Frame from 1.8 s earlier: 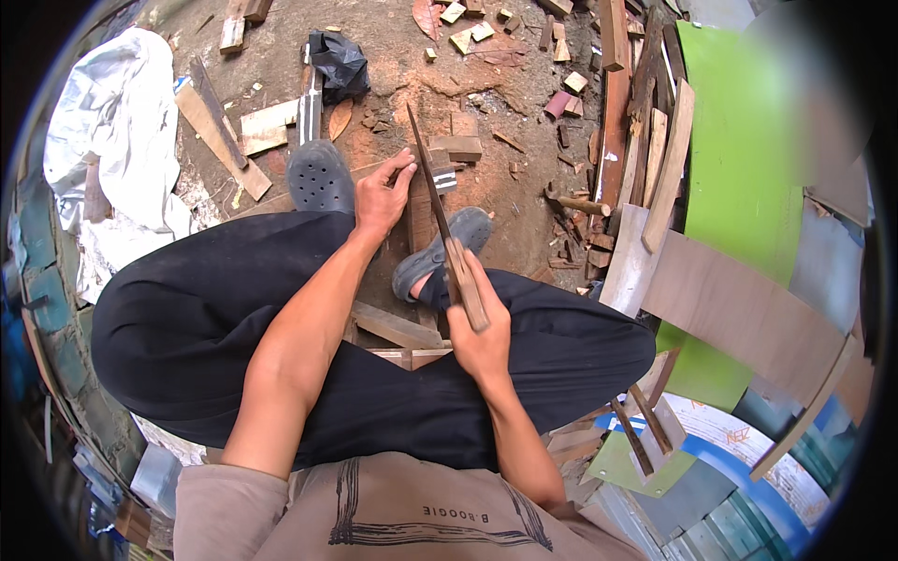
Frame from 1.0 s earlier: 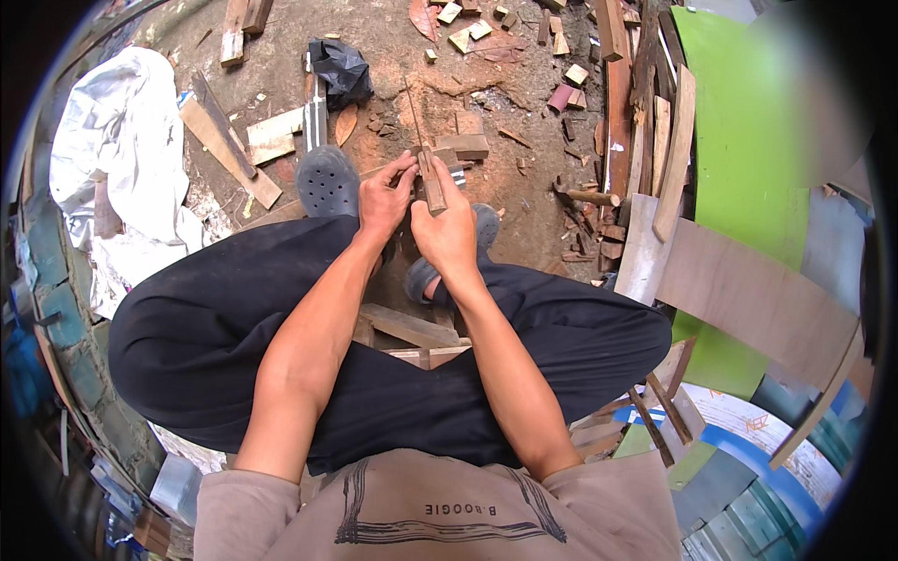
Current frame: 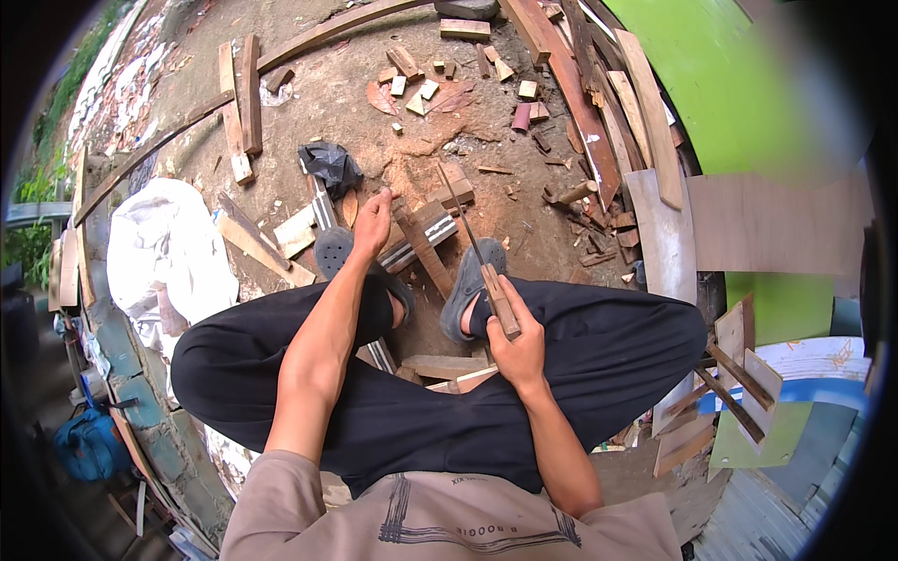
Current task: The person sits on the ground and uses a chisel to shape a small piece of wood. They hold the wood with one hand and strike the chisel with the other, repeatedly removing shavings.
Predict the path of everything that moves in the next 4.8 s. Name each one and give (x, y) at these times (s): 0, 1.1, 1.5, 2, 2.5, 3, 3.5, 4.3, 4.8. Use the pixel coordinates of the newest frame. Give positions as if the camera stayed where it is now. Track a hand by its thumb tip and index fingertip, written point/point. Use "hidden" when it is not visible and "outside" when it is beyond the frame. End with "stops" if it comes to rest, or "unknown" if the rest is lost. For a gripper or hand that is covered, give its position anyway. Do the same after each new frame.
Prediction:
hand saw with wooden handle: (481, 262) (461, 264) (446, 265) (444, 279) (442, 292) (410, 242) (409, 234) (415, 227) (418, 235)
left hand: (399, 198)/(395, 197) (430, 225)/(394, 189) (417, 227)/(396, 200) (406, 223)/(398, 210) (400, 221)/(394, 213) (394, 223)/(392, 218) (389, 227)/(386, 222) (402, 224)/(398, 218) (408, 223)/(405, 218)
right hand: (495, 317)/(504, 276) (486, 330)/(491, 288) (477, 333)/(480, 289) (470, 345)/(473, 299) (464, 363)/(468, 315) (430, 309)/(431, 264) (422, 298)/(423, 255) (436, 277)/(435, 237) (450, 288)/(445, 245)

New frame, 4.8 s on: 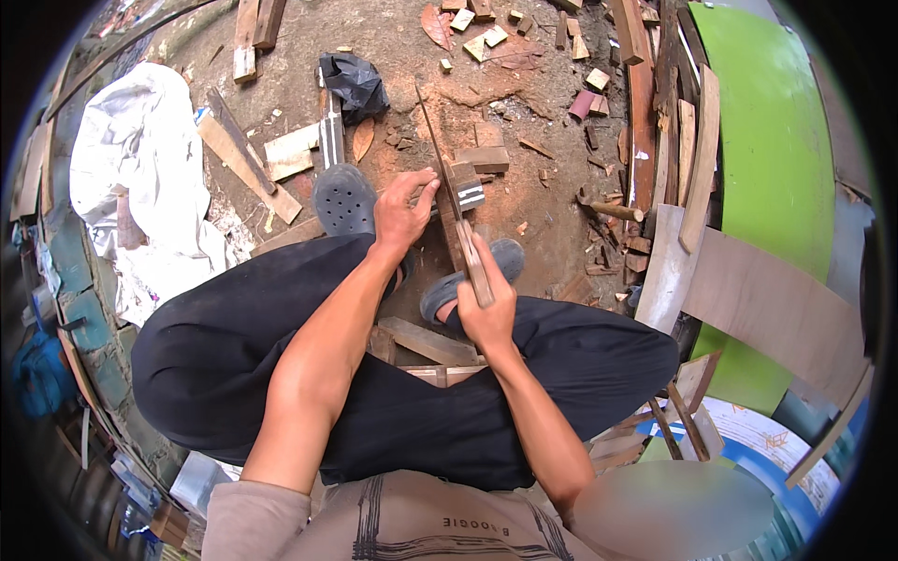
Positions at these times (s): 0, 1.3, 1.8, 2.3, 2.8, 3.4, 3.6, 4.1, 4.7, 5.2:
hand saw with wooden handle: (456, 210) (471, 274) (473, 283) (474, 280) (475, 284) (469, 275) (445, 177) (446, 178) (461, 231) (459, 227)
left hand: (438, 183)/(435, 176) (432, 183)/(429, 177) (431, 181)/(426, 177) (428, 181)/(423, 176) (422, 184)/(419, 178) (419, 180)/(415, 176) (421, 177)/(416, 173) (426, 179)/(422, 174) (431, 183)/(426, 179) (429, 188)/(426, 183)
right hand: (475, 282)/(484, 233) (492, 353)/(500, 300) (490, 362)/(499, 309) (488, 351)/(499, 292) (481, 352)/(496, 298) (472, 343)/(485, 290) (442, 237)/(460, 190) (449, 244)/(463, 198) (467, 307)/(479, 253) (462, 303)/(474, 245)

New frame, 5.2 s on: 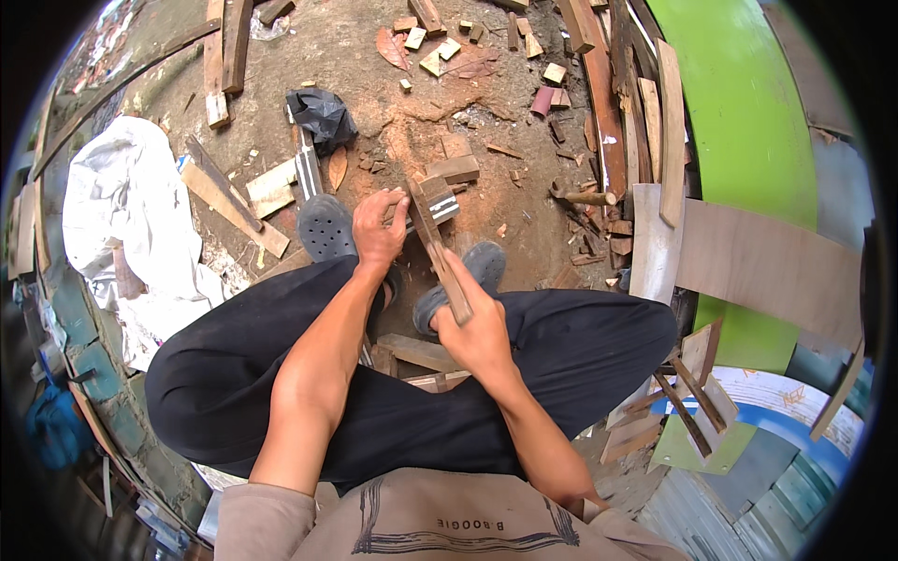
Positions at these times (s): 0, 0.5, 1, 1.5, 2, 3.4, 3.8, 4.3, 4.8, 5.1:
hand saw with wooden handle: (431, 238) (435, 246) (443, 267) (453, 289) (457, 289) (441, 292) (426, 234) (418, 207) (536, 281) (528, 277)
left hand: (403, 205)/(399, 202) (406, 199)/(400, 196) (406, 199)/(400, 196) (399, 197)/(394, 195) (395, 197)/(389, 193) (388, 202)/(384, 199) (390, 197)/(384, 193) (394, 197)/(389, 193) (430, 215)/(406, 168) (389, 117)/(355, 91)
right hand: (445, 309)/(448, 253) (457, 316)/(457, 260) (467, 336)/(468, 277) (465, 364)/(474, 298) (462, 359)/(471, 295) (445, 337)/(451, 283) (437, 300)/(446, 247) (430, 268)/(436, 221) (535, 360)/(549, 318) (532, 344)/(548, 306)

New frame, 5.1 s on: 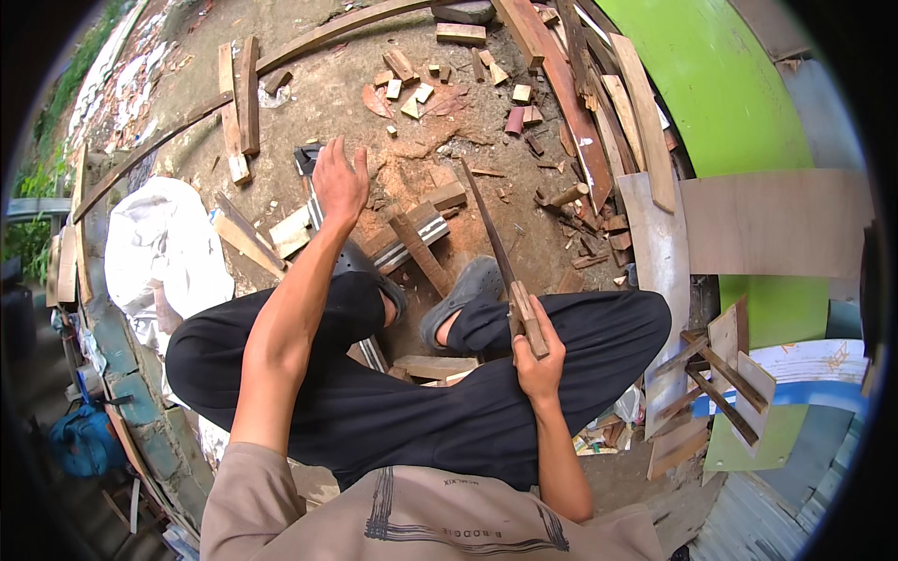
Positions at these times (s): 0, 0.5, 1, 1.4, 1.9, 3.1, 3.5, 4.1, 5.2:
hand saw with wooden handle: (507, 271) (508, 265) (512, 264) (506, 264) (509, 266) (447, 307) (447, 312) (419, 269) (398, 221)
small piece of wood: hidden hidden hidden hidden hidden (358, 209) (385, 220) stops
left hand: (370, 156)/(342, 139) (413, 293)/(437, 271) (426, 265)/(430, 231) (426, 285)/(444, 266) (433, 324)/(436, 303) (369, 206)/(357, 202) (390, 230)/(382, 216) (386, 234)/(380, 224) (387, 226)/(383, 221)
right hand: (522, 336)/(531, 296) (520, 329)/(531, 290) (518, 328)/(526, 291) (518, 327)/(526, 290) (521, 327)/(530, 288) (479, 373)/(481, 329) (478, 384)/(476, 342) (439, 334)/(439, 285) (417, 278)/(415, 236)

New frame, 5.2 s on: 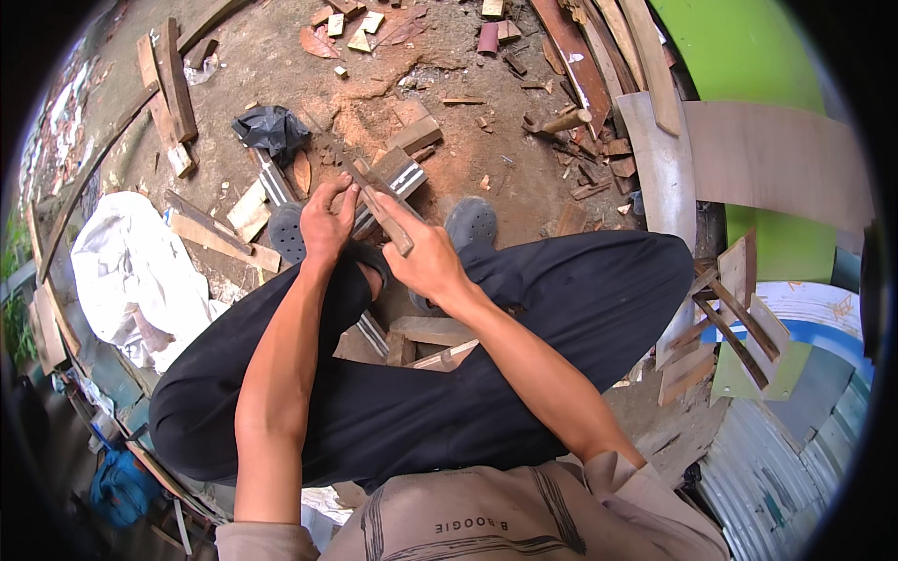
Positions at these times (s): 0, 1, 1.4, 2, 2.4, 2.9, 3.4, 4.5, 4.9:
hand saw with wooden handle: (363, 187) (386, 205) (441, 275) (437, 268) (347, 160) (460, 219) (480, 214) (441, 258) (424, 279)
left hand: (354, 189)/(348, 183) (362, 187)/(355, 181) (361, 188)/(354, 184) (363, 188)/(355, 182) (368, 186)/(360, 179) (377, 189)/(354, 171) (372, 164)/(357, 150) (358, 168)/(342, 177) (357, 161)/(355, 165)
right hand: (400, 250)/(388, 200) (428, 264)/(415, 212) (481, 338)/(468, 285) (482, 332)/(468, 280) (386, 205)/(376, 159) (500, 297)/(503, 245) (508, 285)/(514, 241) (491, 352)/(496, 297) (482, 370)/(484, 310)

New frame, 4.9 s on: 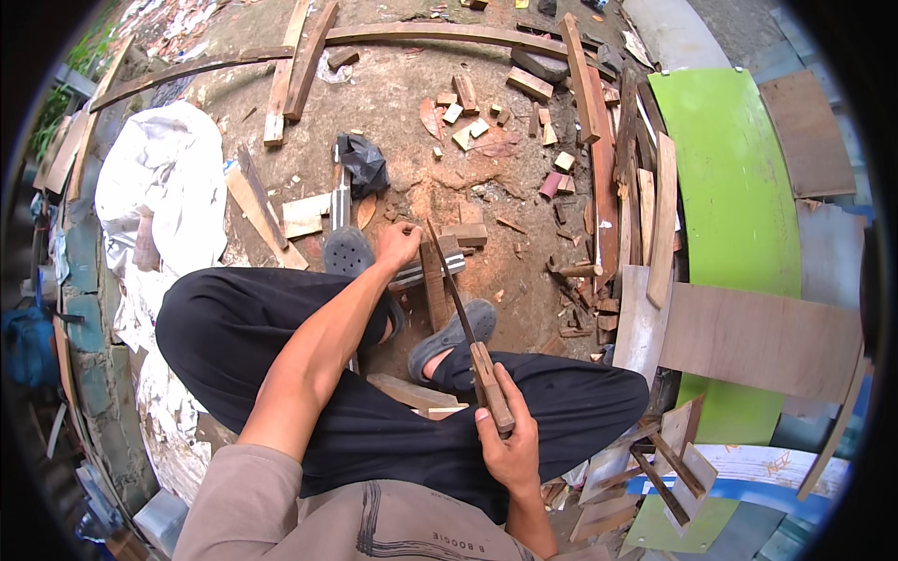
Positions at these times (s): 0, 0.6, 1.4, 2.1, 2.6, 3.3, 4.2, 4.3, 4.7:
hand saw with wooden handle: (467, 327) (459, 327) (453, 296) (449, 240) (432, 273) (426, 259) (428, 245) (429, 232) (434, 234)
left hand: (418, 228)/(411, 230) (420, 229)/(417, 240) (425, 230)/(423, 240) (416, 230)/(412, 240) (390, 253)/(397, 273) (411, 235)/(412, 248) (418, 234)/(420, 251) (417, 235)/(417, 251) (404, 237)/(405, 246)
right hand: (482, 409)/(500, 365) (474, 420)/(492, 364) (488, 360)/(488, 324) (438, 268)/(449, 247) (425, 320)/(438, 291) (435, 303)/(445, 276) (442, 284)/(450, 262) (430, 274)/(441, 257) (429, 262)/(437, 247)

